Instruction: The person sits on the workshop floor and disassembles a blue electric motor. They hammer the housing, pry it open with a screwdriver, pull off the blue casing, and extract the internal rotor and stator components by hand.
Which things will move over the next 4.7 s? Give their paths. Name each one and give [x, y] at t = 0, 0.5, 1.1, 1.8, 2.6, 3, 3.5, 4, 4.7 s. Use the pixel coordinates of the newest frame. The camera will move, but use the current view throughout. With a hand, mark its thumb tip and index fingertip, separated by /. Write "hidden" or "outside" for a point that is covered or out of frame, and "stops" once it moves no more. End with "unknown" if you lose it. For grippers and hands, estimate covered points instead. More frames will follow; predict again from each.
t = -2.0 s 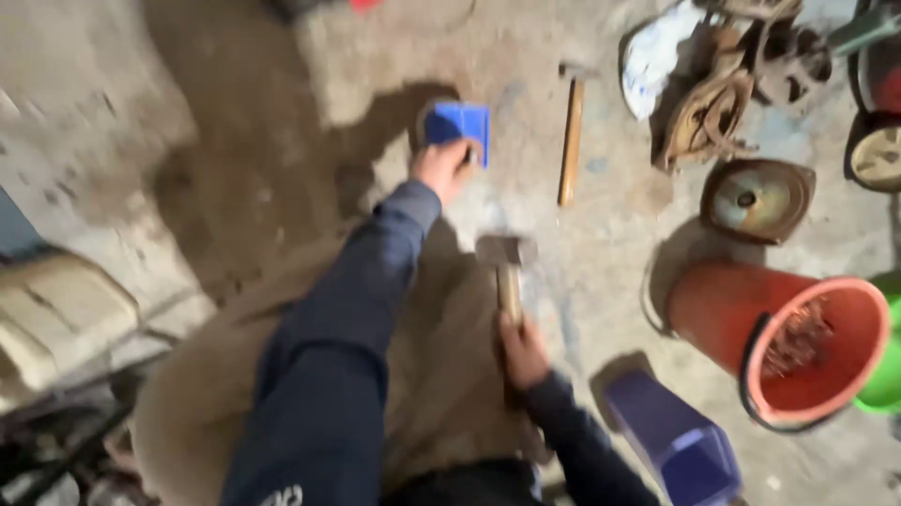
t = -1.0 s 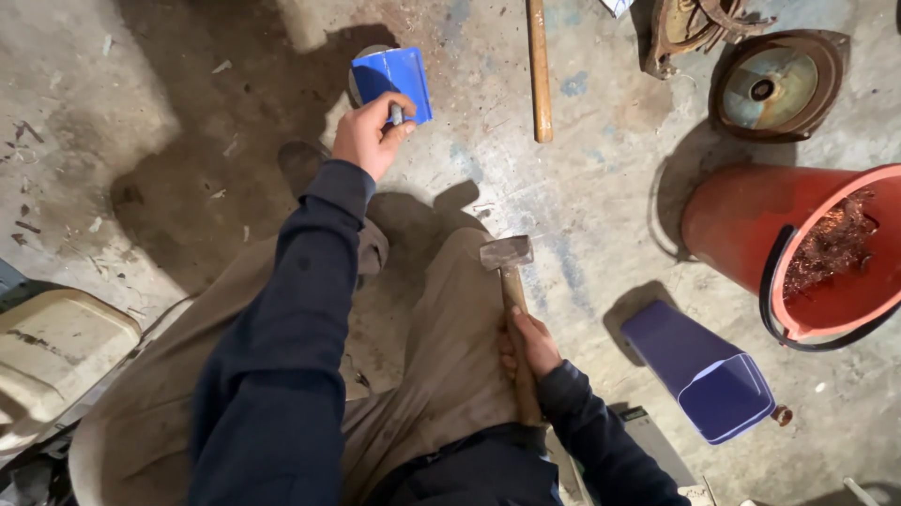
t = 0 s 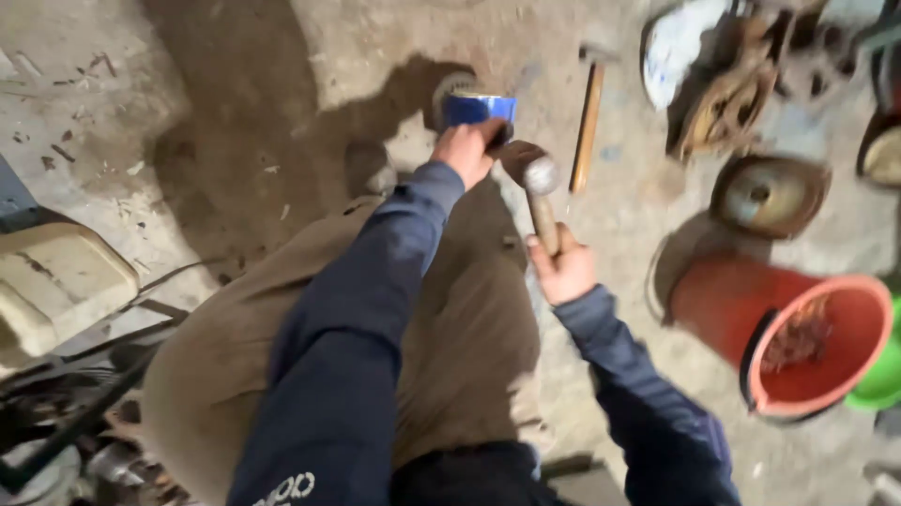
blue motor housing: [477, 115] [477, 115] [488, 170] [424, 174] [467, 229] [465, 228] [467, 225] [452, 226] [436, 246]
short sledgehammer with wooden handle: [541, 208] [536, 323] [530, 318] [533, 302] [532, 287] [531, 285] [532, 284] [540, 276] [537, 270]
dark metal punch rod: [500, 136] [475, 121] [496, 142] [388, 152] [398, 165] [404, 171] [406, 152] stops
left hand: [493, 152]/[505, 136] [487, 138]/[483, 125] [505, 170]/[487, 142] [412, 174]/[404, 166] [466, 266]/[467, 233] [414, 182]/[416, 165] [461, 261]/[462, 243] [457, 262]/[443, 253] [445, 275]/[436, 268]
right hand: [530, 242]/[541, 245] [538, 340]/[523, 349] [525, 330]/[511, 344] [528, 316]/[513, 328] [523, 299]/[512, 312] [522, 299]/[509, 308] [523, 296]/[510, 305] [530, 302]/[531, 308] [531, 298]/[534, 295]

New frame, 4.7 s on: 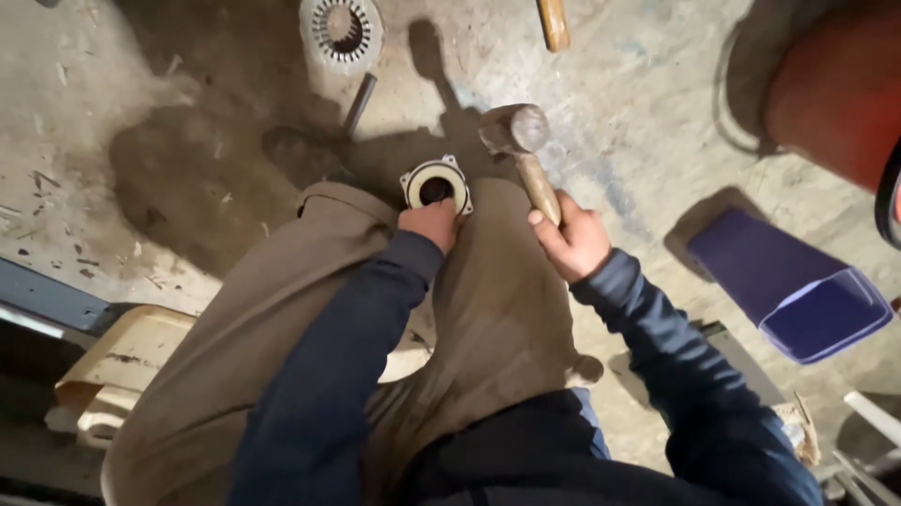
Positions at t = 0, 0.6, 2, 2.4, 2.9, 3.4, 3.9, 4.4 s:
blue motor housing: [436, 187] [437, 190] [416, 163] [420, 159] [445, 156] [414, 144] [432, 276] outside
short sledgehammer with wooden handle: [534, 177] [529, 205] [507, 183] [511, 175] [539, 220] [542, 156] [530, 187] [530, 187]
left hand: [459, 213]/[447, 209] [420, 190]/[414, 175] [401, 161]/[377, 129] [403, 166]/[395, 148] [430, 159]/[417, 114] [395, 139]/[386, 106] [418, 255]/[436, 207] outside
right hand: [533, 214]/[543, 206] [534, 236]/[542, 250] [508, 214]/[532, 214] [515, 212]/[527, 214] [535, 253]/[537, 246] [535, 178]/[549, 178] [511, 237]/[523, 168] outside/[530, 474]

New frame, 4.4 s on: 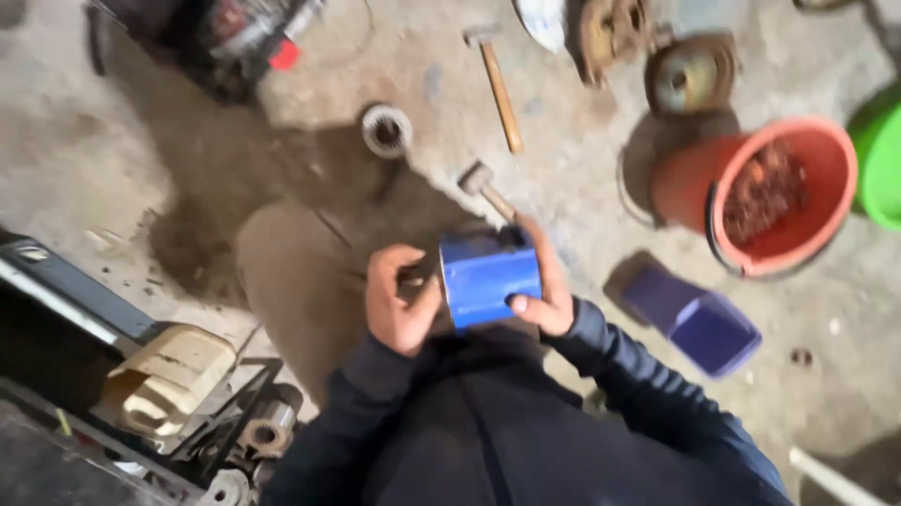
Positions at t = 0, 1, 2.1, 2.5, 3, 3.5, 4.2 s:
blue motor housing: [490, 277] [434, 411] [409, 398] [408, 395] [369, 374] stops
left hand: [439, 294]/[420, 260] [387, 462]/[414, 447] [361, 394]/[393, 387] [364, 406]/[390, 399] [313, 386]/[346, 364] [316, 373]/[350, 361] [344, 414]/[360, 373]
right hand: [517, 305]/[520, 223] [450, 464]/[475, 367] [416, 445]/[418, 346] [424, 441]/[428, 357] [388, 424]/[378, 354] [378, 414]/[366, 351] [382, 408]/[361, 332]

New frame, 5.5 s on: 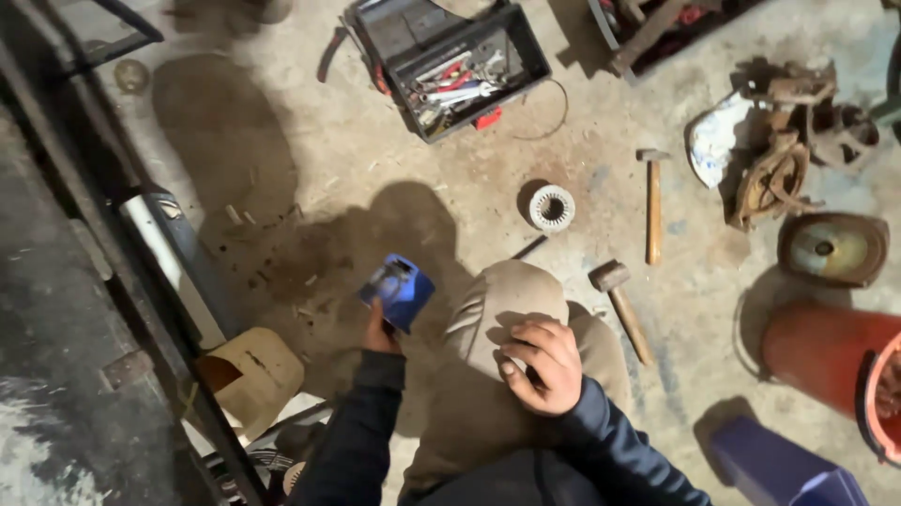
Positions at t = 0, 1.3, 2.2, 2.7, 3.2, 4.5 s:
blue motor housing: [398, 292] [458, 178] hidden hidden [518, 251] [502, 225]
blue-handled screwdriver: hidden hidden outside hidden [628, 194] [539, 285]
left hand: [375, 301]/[388, 290] [418, 183]/[437, 176] unknown
right hand: [504, 362]/[507, 347] [506, 103]/[500, 87] unknown

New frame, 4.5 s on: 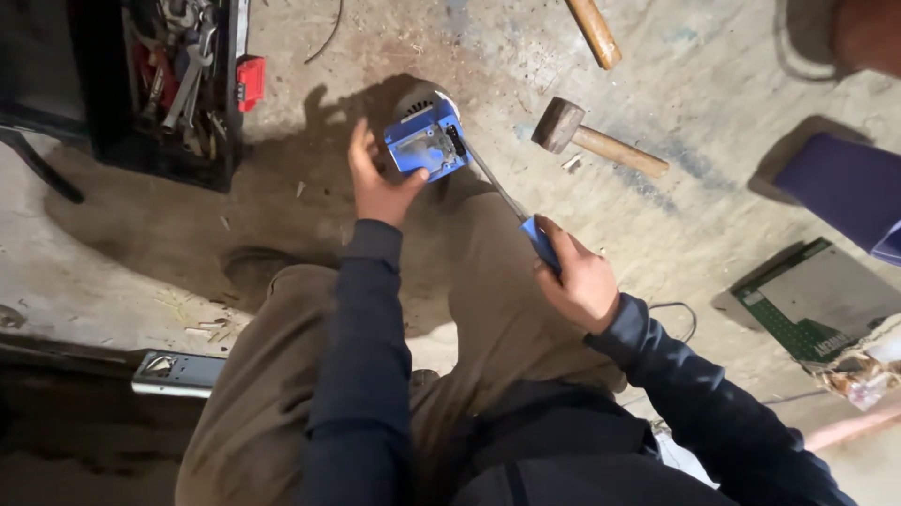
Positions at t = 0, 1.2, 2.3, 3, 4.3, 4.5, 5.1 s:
blue motor housing: [427, 143] [453, 161] [438, 162] [442, 168] [432, 158] [435, 157] [428, 157]
blue-handled screwdriver: [517, 209] [461, 199] [466, 213] [491, 200] [454, 190] [457, 188] [454, 180]
left hand: [423, 173]/[374, 128] [466, 179]/[446, 134] [468, 182]/[437, 135] [475, 189]/[448, 139] [467, 181]/[433, 129] stops
right hand: [537, 263]/[540, 218] [472, 247]/[482, 202] [490, 245]/[495, 222] [522, 226]/[507, 197] [478, 225]/[480, 183] [476, 228]/[477, 184] [477, 214]/[468, 175]

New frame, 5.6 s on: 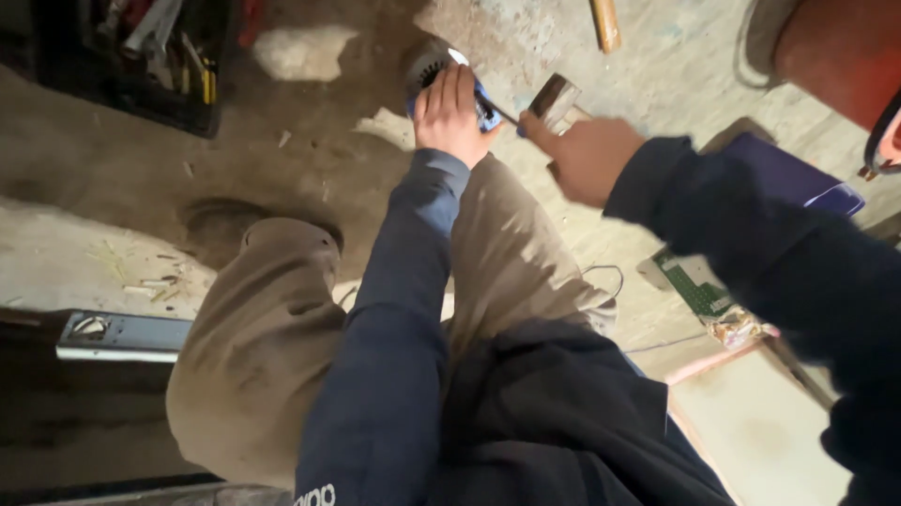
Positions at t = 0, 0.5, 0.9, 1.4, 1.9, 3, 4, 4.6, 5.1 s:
blue motor housing: [456, 104] [454, 103] [449, 101] [424, 103] [426, 112] [436, 86] [436, 97] [459, 86] [470, 75]
blue-handled screwdriver: [515, 124] [521, 181] [509, 158] [499, 154] [490, 150] [592, 185] [532, 185] stops
left hand: [498, 124]/[469, 66] [493, 118]/[458, 61] [486, 114]/[452, 62] [443, 90]/[443, 64] [462, 136]/[461, 80] [472, 116]/[472, 56] [461, 130]/[449, 117] [459, 130]/[456, 80] [472, 124]/[440, 52]
right hand: [554, 167]/[530, 112] [546, 235]/[541, 176] [531, 219]/[527, 154] [482, 179]/[489, 172] [520, 180]/[521, 165] [620, 236]/[644, 210] [566, 224]/[551, 215] [561, 221]/[542, 213] [564, 223]/[546, 209]

